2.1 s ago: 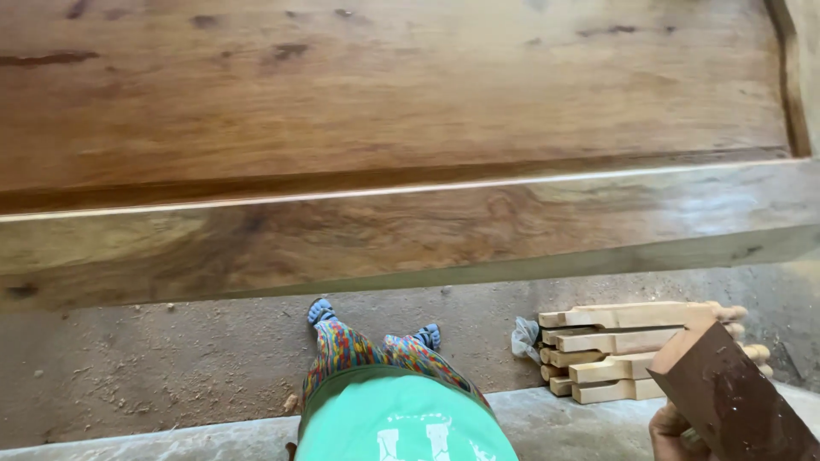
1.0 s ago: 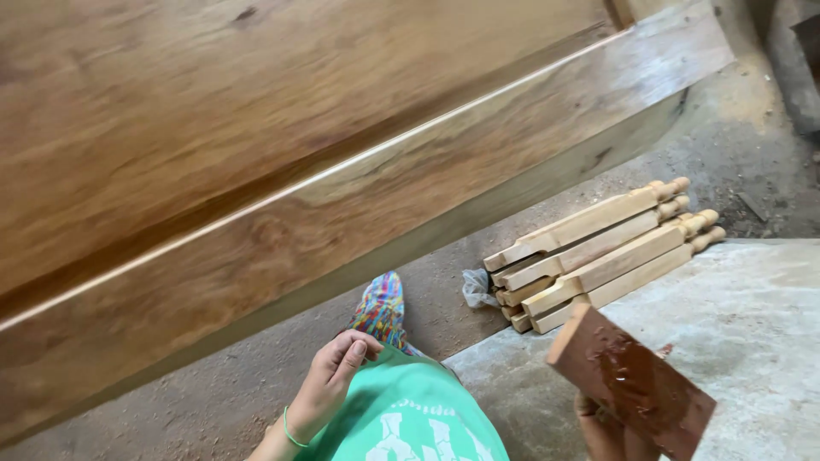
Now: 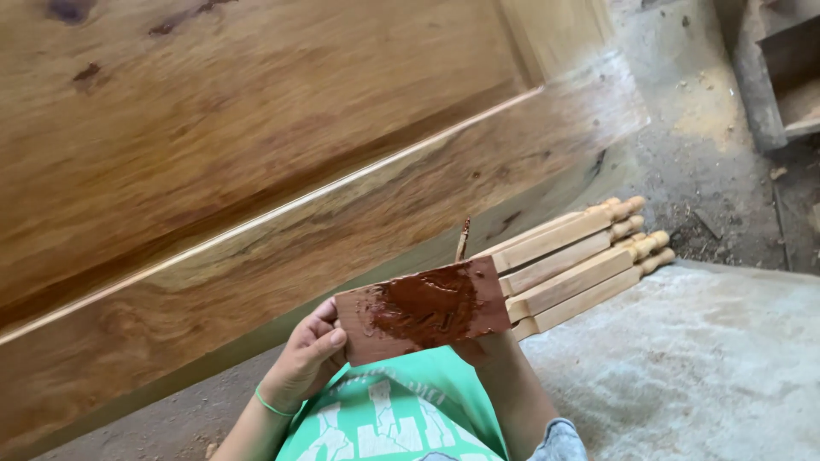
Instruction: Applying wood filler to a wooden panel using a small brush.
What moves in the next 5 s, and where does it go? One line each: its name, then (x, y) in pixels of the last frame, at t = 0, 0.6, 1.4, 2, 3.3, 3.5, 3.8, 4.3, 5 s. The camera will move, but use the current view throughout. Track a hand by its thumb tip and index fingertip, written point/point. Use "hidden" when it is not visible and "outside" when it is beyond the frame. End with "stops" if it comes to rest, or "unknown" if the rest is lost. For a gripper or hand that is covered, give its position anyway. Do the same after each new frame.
small wooden board with brown filler: (423, 310) (348, 246) (342, 251) (347, 253) (325, 265) stops
thin wooden applicator stick: (463, 243) (454, 246) (456, 218) (423, 235) (476, 193) stops
left hand: (344, 336)/(363, 299) (308, 305)/(304, 275) (312, 314)/(302, 286) (314, 313)/(307, 283) (294, 325)/(285, 297) stops
right hand: (494, 266)/(464, 272) (473, 259)/(468, 250) (476, 234)/(468, 223) (450, 245)/(439, 230) (490, 214)/(487, 199) (490, 210)/(487, 194) (490, 210)/(487, 192) (483, 216)/(479, 201) (485, 219)/(483, 203)

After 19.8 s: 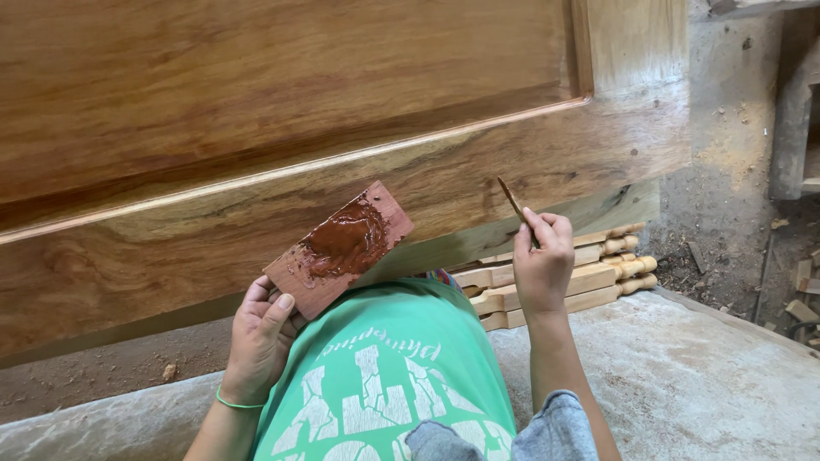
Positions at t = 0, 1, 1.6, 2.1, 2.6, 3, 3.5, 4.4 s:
small wooden board with brown filler: (338, 250) (297, 236) (283, 242) (223, 257) (230, 259) (223, 250) (246, 258) (424, 242)
thin wooden applicator stick: (515, 205) (604, 216) (627, 268) (632, 216) (582, 175) (581, 207) (623, 196) (512, 174)
left hand: (287, 301)/(287, 270) (247, 300)/(246, 265) (231, 307)/(234, 275) (183, 334)/(179, 297) (200, 337)/(194, 305) (187, 329)/(184, 291) (215, 334)/(216, 296) (371, 299)/(374, 265)
right hand: (524, 227)/(525, 209) (599, 241)/(607, 224) (607, 273)/(601, 277) (583, 218)/(599, 227) (546, 192)/(558, 194) (551, 216)/(543, 220) (603, 196)/(586, 219) (561, 186)/(455, 169)

